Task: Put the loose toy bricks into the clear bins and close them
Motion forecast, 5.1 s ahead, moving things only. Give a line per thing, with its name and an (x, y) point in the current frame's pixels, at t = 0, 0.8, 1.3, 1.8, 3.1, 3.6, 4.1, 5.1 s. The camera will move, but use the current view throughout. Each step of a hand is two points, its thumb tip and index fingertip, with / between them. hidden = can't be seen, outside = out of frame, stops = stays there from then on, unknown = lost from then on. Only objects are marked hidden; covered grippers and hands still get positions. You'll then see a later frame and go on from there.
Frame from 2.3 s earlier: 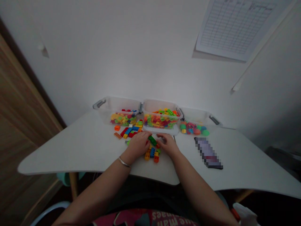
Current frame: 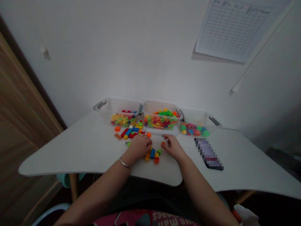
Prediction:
small orange brick: (163, 144) (167, 136) (172, 114) hidden hidden hidden hidden hidden
small lime green brick: (159, 152) (159, 152) (159, 152) (159, 152) hidden hidden hidden (168, 143)
pile of colourful toy bricks: (139, 137) (139, 137) (139, 137) (139, 137) (142, 137) (143, 137) (147, 139) (152, 139)
left hand: (150, 143)/(150, 145) (150, 144)/(150, 145) (150, 144)/(150, 145) (147, 140)/(151, 140) (136, 130)/(135, 126) (130, 131)/(130, 130) (136, 135)/(137, 132) (153, 143)/(156, 137)
right hand: (164, 143)/(163, 136) (168, 137)/(165, 134) (174, 120)/(173, 114) (165, 133)/(168, 121) (150, 150)/(150, 140) (150, 151)/(153, 139) (152, 149)/(157, 138) (166, 147)/(164, 138)

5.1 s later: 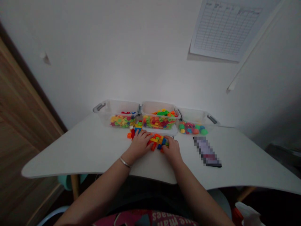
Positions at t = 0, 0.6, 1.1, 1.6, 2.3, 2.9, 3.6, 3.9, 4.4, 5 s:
small lime green brick: (167, 142) (168, 142) (168, 142) (175, 135) hidden hidden hidden hidden hidden hidden
small yellow brick: hidden (165, 142) (165, 142) (165, 142) (165, 142) (164, 141) (165, 139) (175, 127) (174, 114) (173, 113)
right hand: (165, 146)/(163, 137) (167, 144)/(163, 136) (168, 144)/(163, 138) (171, 136)/(172, 133) (171, 121)/(172, 113) (165, 139)/(162, 135) (166, 142)/(164, 137) (174, 129)/(176, 128) (175, 117)/(176, 115) (167, 136)/(163, 133)

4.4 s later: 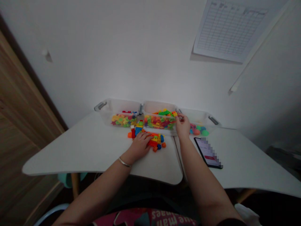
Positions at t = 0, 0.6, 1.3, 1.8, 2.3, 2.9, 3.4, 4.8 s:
right hand: (176, 117)/(177, 116) (168, 136)/(164, 133) (167, 139)/(165, 136) (167, 138)/(165, 138) (180, 128)/(179, 126) (187, 122)/(187, 119) (161, 141)/(158, 139) (166, 136)/(166, 134)

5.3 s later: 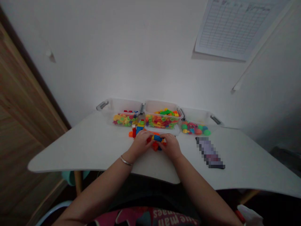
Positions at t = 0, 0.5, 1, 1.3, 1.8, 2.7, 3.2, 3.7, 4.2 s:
blue brick: (158, 138) (158, 138) (172, 113) (161, 115) (154, 119) stops
small yellow brick: (153, 137) (153, 138) (152, 138) (153, 138) (154, 137) (162, 133) (171, 112) hidden hidden
right hand: (159, 141)/(159, 138) (160, 141)/(160, 140) (171, 116)/(174, 114) (164, 117)/(164, 112) (159, 133)/(157, 127) (163, 134)/(164, 131) (171, 113)/(172, 111) (166, 118)/(165, 114) (165, 133)/(163, 130)

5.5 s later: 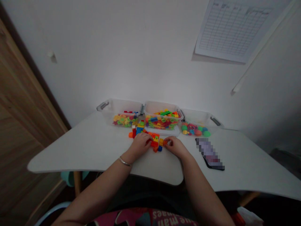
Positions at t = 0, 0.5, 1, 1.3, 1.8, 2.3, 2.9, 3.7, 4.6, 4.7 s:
small orange brick: (166, 143) (180, 116) hidden hidden hidden hidden hidden hidden hidden hidden
long yellow brick: (161, 142) (161, 142) (161, 142) (161, 142) (161, 141) (162, 139) (170, 116) hidden hidden hidden
long orange brick: (156, 135) (156, 135) (156, 135) (156, 135) (156, 135) (156, 135) (156, 135) (156, 135) (163, 137) (163, 137)
right hand: (165, 144)/(164, 141) (180, 117)/(182, 117) (174, 123)/(176, 116) (172, 127)/(173, 120) (162, 141)/(159, 139) (165, 141)/(163, 136) (171, 120)/(173, 118) (165, 128)/(162, 124) (165, 139)/(163, 137) (164, 139)/(164, 137)

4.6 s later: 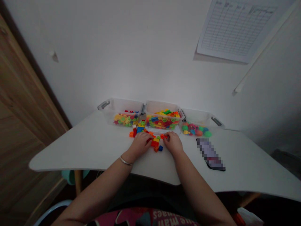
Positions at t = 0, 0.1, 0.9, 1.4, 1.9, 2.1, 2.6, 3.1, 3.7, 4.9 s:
long orange brick: (164, 137) (164, 137) (172, 114) (160, 118) hidden hidden hidden hidden hidden hidden
small lime green brick: (158, 138) (158, 138) (158, 138) (158, 138) (158, 138) (158, 137) (163, 138) (163, 135) (169, 113) hidden
right hand: (165, 138)/(164, 137) (165, 139)/(165, 137) (173, 119)/(172, 118) (161, 121)/(159, 114) (167, 127)/(164, 124) (161, 137)/(156, 136) (164, 140)/(161, 136) (165, 137)/(162, 133) (167, 114)/(167, 113) (158, 140)/(155, 137)

